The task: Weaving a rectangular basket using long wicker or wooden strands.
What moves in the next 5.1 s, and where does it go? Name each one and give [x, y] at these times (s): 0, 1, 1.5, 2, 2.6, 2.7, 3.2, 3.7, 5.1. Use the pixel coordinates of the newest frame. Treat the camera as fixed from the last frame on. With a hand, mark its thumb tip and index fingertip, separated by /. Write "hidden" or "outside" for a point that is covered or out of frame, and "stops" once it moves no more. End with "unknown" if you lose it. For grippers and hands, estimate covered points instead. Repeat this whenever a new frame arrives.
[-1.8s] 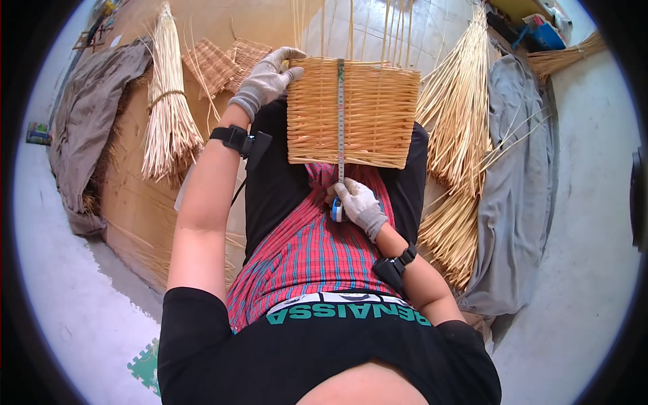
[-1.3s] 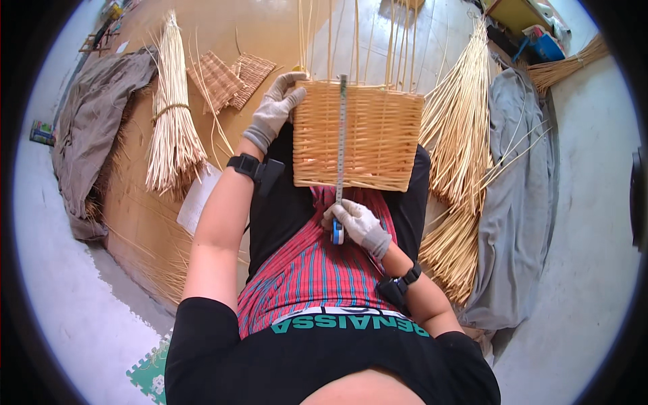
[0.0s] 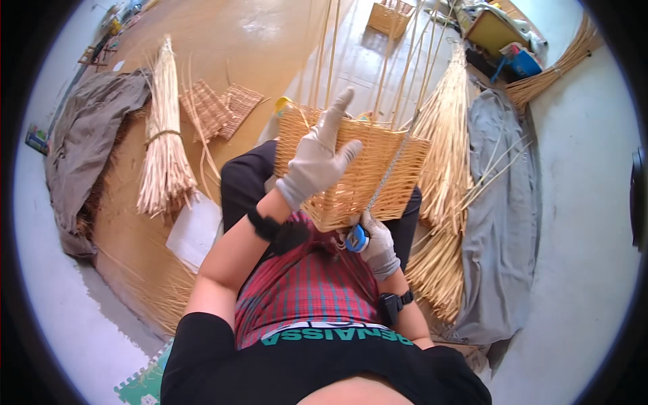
unfinished rectangular wicker basket: [354, 170] [322, 157] [323, 158] [321, 155] [333, 156] [327, 153] [341, 177] [345, 147] [337, 136]
blue and white tape measure: [355, 239] [377, 245] [366, 255] [363, 252] [382, 247] [396, 236] hidden hidden hidden
left hand: [355, 143]/[343, 89] [336, 129]/[338, 118] [352, 123]/[356, 98] [351, 123]/[356, 99] [282, 102]/[267, 84] [262, 109]/[247, 97] [273, 175]/[260, 148] [286, 144]/[278, 123] [293, 148]/[282, 130]
right hand: [369, 212]/[355, 218] [380, 217]/[366, 224] [370, 232]/[359, 230] [369, 230]/[358, 229] [392, 221]/[382, 218] [407, 207]/[400, 201] [392, 210]/[406, 189] [381, 207]/[382, 196] [294, 142]/[291, 127]

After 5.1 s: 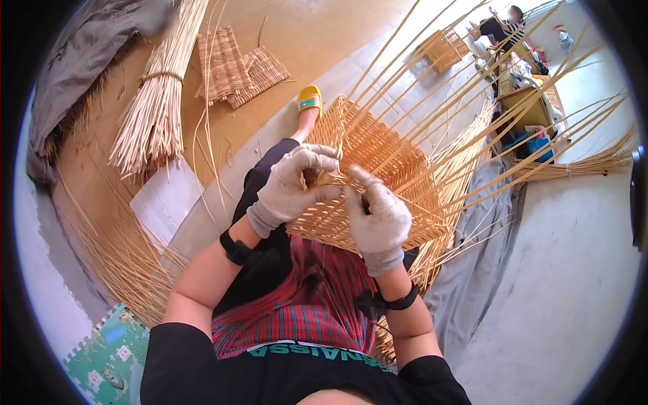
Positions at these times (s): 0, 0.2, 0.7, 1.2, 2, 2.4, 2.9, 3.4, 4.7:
thin wicker strand: hidden hidden hidden hidden [153, 257] [133, 241] [421, 237] [440, 225] [443, 228]
left hand: [338, 196]/[333, 167] [335, 194]/[331, 168] [331, 191]/[348, 167] [200, 234]/[201, 237] [178, 266]/[171, 266] [150, 239]/[153, 234] [324, 199]/[328, 192] [362, 202]/[376, 192] [407, 220]/[431, 203]
right hand: [345, 191]/[348, 173] [348, 192]/[355, 167] [370, 215]/[380, 189] [367, 317]/[360, 304] [340, 311]/[334, 302] [327, 291]/[322, 281] [443, 254]/[440, 243] [425, 215]/[422, 207] [438, 234]/[442, 224]

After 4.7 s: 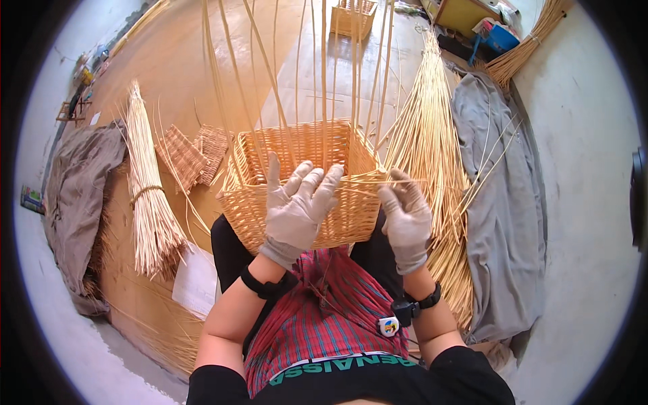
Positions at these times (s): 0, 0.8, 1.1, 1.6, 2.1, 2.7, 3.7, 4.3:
unfinished rectangular wicker basket: [304, 187] [288, 185] [292, 181] [290, 184] [294, 184] [306, 188] [299, 190] [295, 190]
thin wicker strand: [380, 182] [401, 178] [382, 153] [371, 156] [367, 151] [353, 189] [340, 178] [372, 176]
left hand: [332, 198]/[335, 169] [359, 180]/[359, 173] [361, 182]/[366, 174] [351, 198]/[370, 169] [363, 197]/[374, 166] [291, 195]/[302, 174] [290, 196]/[310, 169] [349, 185]/[358, 172]
right hand: [381, 191]/[383, 178] [388, 182]/[385, 178] [372, 169]/[368, 163] [376, 140]/[370, 105] [365, 125]/[363, 104] [371, 198]/[381, 182] [370, 158]/[382, 126] [383, 179]/[390, 175]

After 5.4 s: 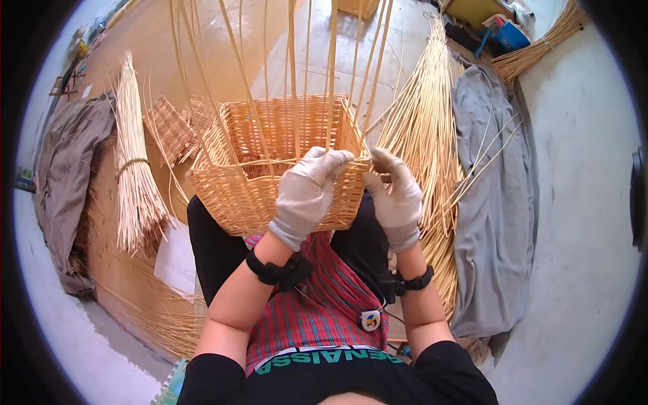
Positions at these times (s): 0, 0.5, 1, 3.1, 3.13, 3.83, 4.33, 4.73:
blue and white tape measure: [370, 320] [370, 320] [370, 320] [370, 320] [370, 320] [370, 320] [370, 316] [356, 277]
left hand: [325, 173]/[349, 158] [334, 169]/[353, 160] [340, 164]/[347, 157] [295, 120]/[314, 104] [294, 120]/[313, 105] [279, 206]/[282, 193] [321, 264]/[329, 257] [335, 279]/[343, 273]
right hand: [370, 175]/[380, 154] [363, 179]/[366, 163] [362, 178]/[369, 166] [342, 130]/[345, 102] [342, 130]/[345, 104] [346, 244]/[339, 222] [355, 329]/[349, 319] [349, 285]/[347, 261]

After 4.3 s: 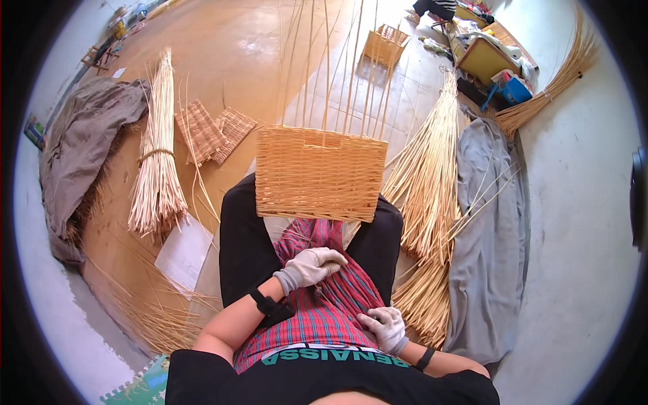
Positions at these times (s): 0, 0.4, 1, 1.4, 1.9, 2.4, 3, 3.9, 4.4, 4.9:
unfinished rectangular wicker basket: [320, 174] [320, 174] [321, 172] [319, 165] [320, 159] [318, 174] stops
blue and white tape measure: [376, 319] [372, 275] [366, 250] [349, 235] [345, 235] [361, 233] [375, 250] [402, 168] [402, 167] [406, 213]
left hand: [339, 265]/[346, 261] [352, 277]/[357, 275] [295, 212]/[289, 189] [288, 211]/[294, 184] [288, 203]/[295, 177] [294, 219]/[294, 197] [293, 231]/[294, 216] [251, 150]/[248, 144] [245, 150]/[242, 144] [244, 156]/[246, 149]
right hand: [361, 332]/[357, 319] [365, 281]/[366, 260] [361, 230]/[357, 239] [347, 213]/[346, 224] [346, 212]/[346, 219] [367, 216]/[358, 220] [376, 231]/[368, 233] [387, 160]/[394, 166] [391, 158]/[399, 162] [404, 197]/[398, 203]

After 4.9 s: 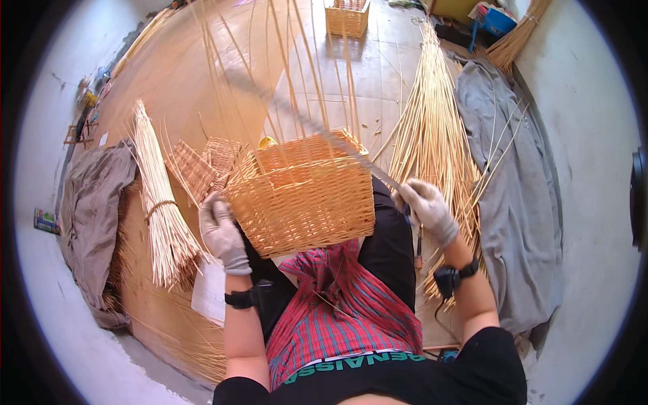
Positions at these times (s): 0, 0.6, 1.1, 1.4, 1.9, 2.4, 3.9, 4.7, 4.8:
unfinished rectangular wicker basket: [301, 195] [300, 194] [299, 195] [299, 194] [296, 194] [323, 224] [303, 220] stops
blue and white tape measure: [407, 208] [395, 243] [395, 243] [394, 243] [396, 242] [414, 213] [426, 186] [417, 189] [421, 208]
left hand: [219, 201]/[218, 193] [338, 160]/[340, 156] [335, 170]/[342, 158] [337, 168]/[340, 152] [372, 164]/[358, 151] [284, 236]/[268, 222] [227, 217]/[223, 208] [216, 215]/[212, 207] [213, 219]/[205, 208]
right hand: [400, 192]/[396, 198] [401, 214]/[390, 220] unknown

